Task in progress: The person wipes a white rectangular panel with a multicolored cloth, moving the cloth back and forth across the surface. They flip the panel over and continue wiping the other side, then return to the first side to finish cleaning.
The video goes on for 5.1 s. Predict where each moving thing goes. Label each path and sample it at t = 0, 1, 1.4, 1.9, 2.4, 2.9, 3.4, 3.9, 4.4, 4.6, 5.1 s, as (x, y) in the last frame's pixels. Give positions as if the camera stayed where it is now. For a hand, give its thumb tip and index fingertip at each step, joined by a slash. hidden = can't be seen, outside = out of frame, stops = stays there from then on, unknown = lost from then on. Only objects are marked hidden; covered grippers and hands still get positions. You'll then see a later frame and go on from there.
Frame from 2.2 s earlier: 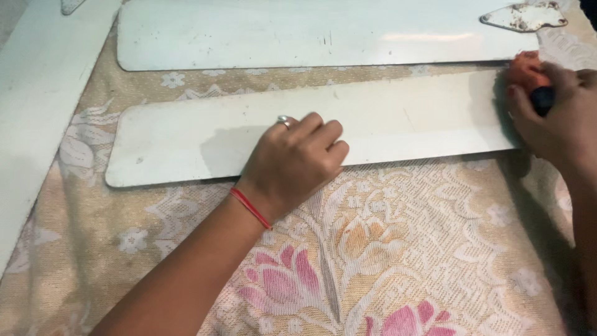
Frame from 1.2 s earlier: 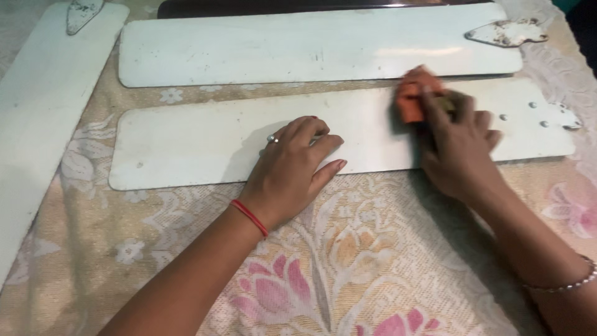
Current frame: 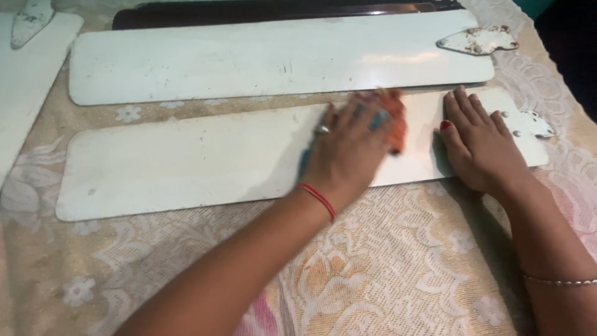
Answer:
multicolored striped cloth: (378, 121) (306, 139) (282, 158) (236, 154) (197, 145) (192, 162) (124, 150) (60, 150) outside (13, 236) (13, 236)
white fan blade panel: (306, 150) (306, 150) (306, 150) (306, 150) (306, 150) (306, 150) (306, 150) (306, 150) (306, 150) (306, 150) (324, 128)
left hand: (389, 149)/(398, 126) (328, 161)/(330, 150) (293, 171)/(307, 160) (253, 176)/(266, 159) (230, 161)/(244, 143) (221, 178)/(230, 155) (169, 172)/(179, 150) (103, 169)/(101, 140) (76, 217)/(73, 193) (156, 204)/(160, 168) (157, 176)/(176, 154)
right hand: (446, 125)/(451, 94) (351, 201)/(355, 106) (318, 207)/(319, 103) (313, 207)/(312, 106) (311, 207)/(308, 108) (240, 213)/(244, 111) (221, 206)/(238, 114) (223, 207)/(232, 119) (226, 204)/(232, 129) (223, 199)/(238, 146) (353, 149)/(359, 132)

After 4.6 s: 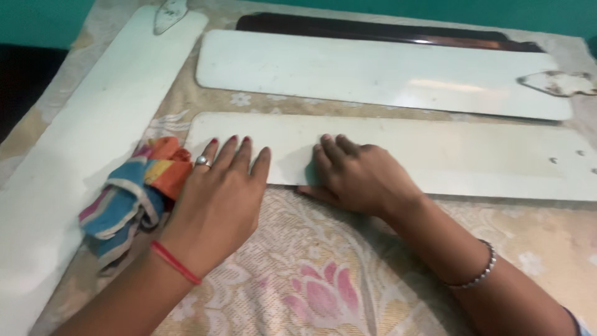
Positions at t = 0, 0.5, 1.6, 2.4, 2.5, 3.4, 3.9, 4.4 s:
white fan blade panel: (410, 157) (414, 140) (405, 55) (398, 61) (397, 62) (407, 59) stops
white fan blade panel: (86, 145) (86, 145) (86, 145) (86, 145) (86, 145) (86, 145) (43, 162) hidden
left hand: (253, 182)/(261, 151) (261, 157)/(281, 141) (279, 1)/(269, 5) (267, 46)/(263, 19) (253, 57)/(242, 19) (179, 119)/(119, 82) (169, 99)/(97, 55) unknown
right hand: (305, 189)/(322, 144) (440, 165)/(447, 150) (503, 23)/(500, 14) (437, 115)/(453, 60) (432, 112)/(449, 59) (258, 162)/(248, 120) (265, 160)/(257, 122) (297, 157)/(287, 133)

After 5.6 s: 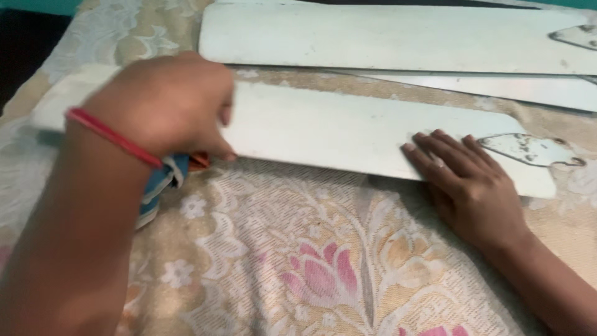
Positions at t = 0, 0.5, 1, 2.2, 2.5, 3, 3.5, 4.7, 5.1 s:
multicolored striped cloth: (166, 177) (164, 176) (265, 58) (446, 180) (450, 159) (565, 108) (510, 133) (501, 155) (494, 143)
white fan blade panel: (298, 126) (305, 114) (322, 134) (254, 147) stops
left hand: (229, 157)/(219, 120) (183, 151)/(195, 125) (216, 63)/(205, 34) (426, 203)/(421, 127) (405, 185)/(424, 143) (401, 174)/(413, 125) (361, 151)/(355, 108) (365, 157)/(356, 110) (364, 157)/(357, 110)
right hand: (419, 177)/(402, 151) (430, 170)/(416, 148) (435, 173)/(406, 156) (464, 203)/(467, 163) (548, 181)/(459, 130) (504, 165)/(526, 108) (508, 159)/(527, 132) (491, 171)/(485, 130) (489, 173)/(479, 132)

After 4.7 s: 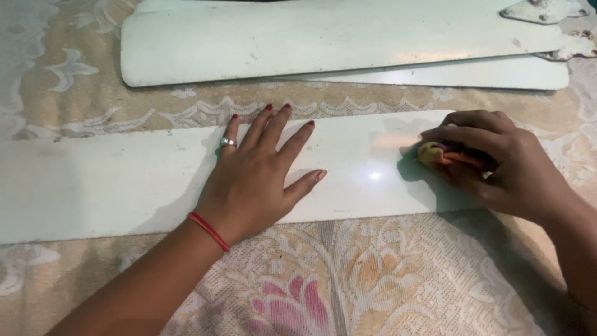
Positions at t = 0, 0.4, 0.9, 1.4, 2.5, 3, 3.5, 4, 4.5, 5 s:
multicolored striped cloth: (452, 157) (445, 145) (420, 143) (441, 135) (445, 140) (429, 141) (411, 139) (385, 132) (371, 128) (352, 135)
right hand: (447, 170)/(436, 130) (445, 171)/(431, 133) (431, 172)/(406, 147) (439, 167)/(418, 153) (438, 165)/(429, 152) (435, 172)/(421, 145) (427, 171)/(399, 142) (405, 175)/(372, 130) (382, 164)/(358, 129) (367, 179)/(334, 145)

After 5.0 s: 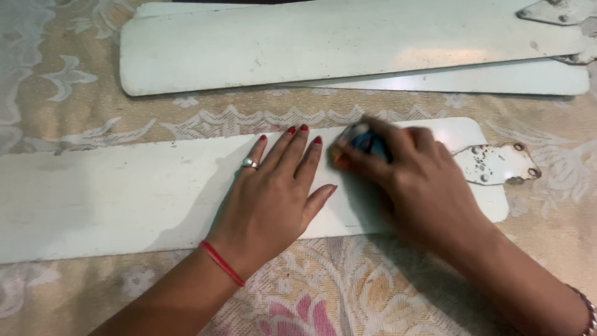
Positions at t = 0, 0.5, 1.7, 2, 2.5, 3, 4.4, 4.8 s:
multicolored striped cloth: (359, 145) (367, 141) (339, 154) (340, 131) (375, 150) (408, 176) (487, 194) (482, 196)
left hand: (332, 190)/(312, 147) (330, 190)/(314, 146) (345, 224)/(298, 123) (346, 221)/(304, 129) (344, 220)/(308, 138) (344, 225)/(309, 139) stops
right hand: (374, 189)/(341, 155) (360, 167)/(359, 151) (344, 180)/(326, 159) (346, 163)/(334, 138) (384, 185)/(367, 157) (418, 213)/(401, 187) (473, 223)/(462, 192) (470, 227)/(461, 198)

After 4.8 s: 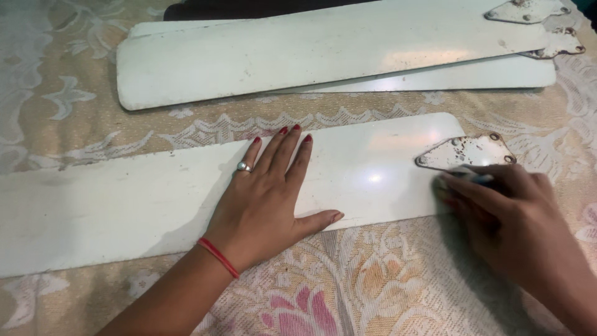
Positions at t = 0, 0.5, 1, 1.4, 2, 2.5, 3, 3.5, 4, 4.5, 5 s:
multicolored striped cloth: (465, 184) (459, 189) (445, 189) (425, 194) (389, 206) (363, 200) (359, 175) (369, 149) (359, 156) (337, 154) (347, 184)
left hand: (338, 215)/(302, 138) (337, 214)/(302, 138) (336, 214)/(301, 139) (337, 215)/(303, 139) (337, 205)/(305, 139) (330, 196)/(306, 141) (326, 191)/(306, 144) (326, 194)/(304, 145) (327, 194)/(305, 144) (338, 210)/(297, 135) (342, 232)/(300, 136)
right hand: (455, 213)/(445, 187) (452, 218)/(443, 191) (449, 226)/(432, 204) (438, 229)/(413, 205) (411, 238)/(387, 223) (387, 234)/(362, 223) (373, 208)/(352, 196) (376, 191)/(348, 165) (361, 200)/(341, 169) (337, 188)/(321, 158) (354, 219)/(332, 190)

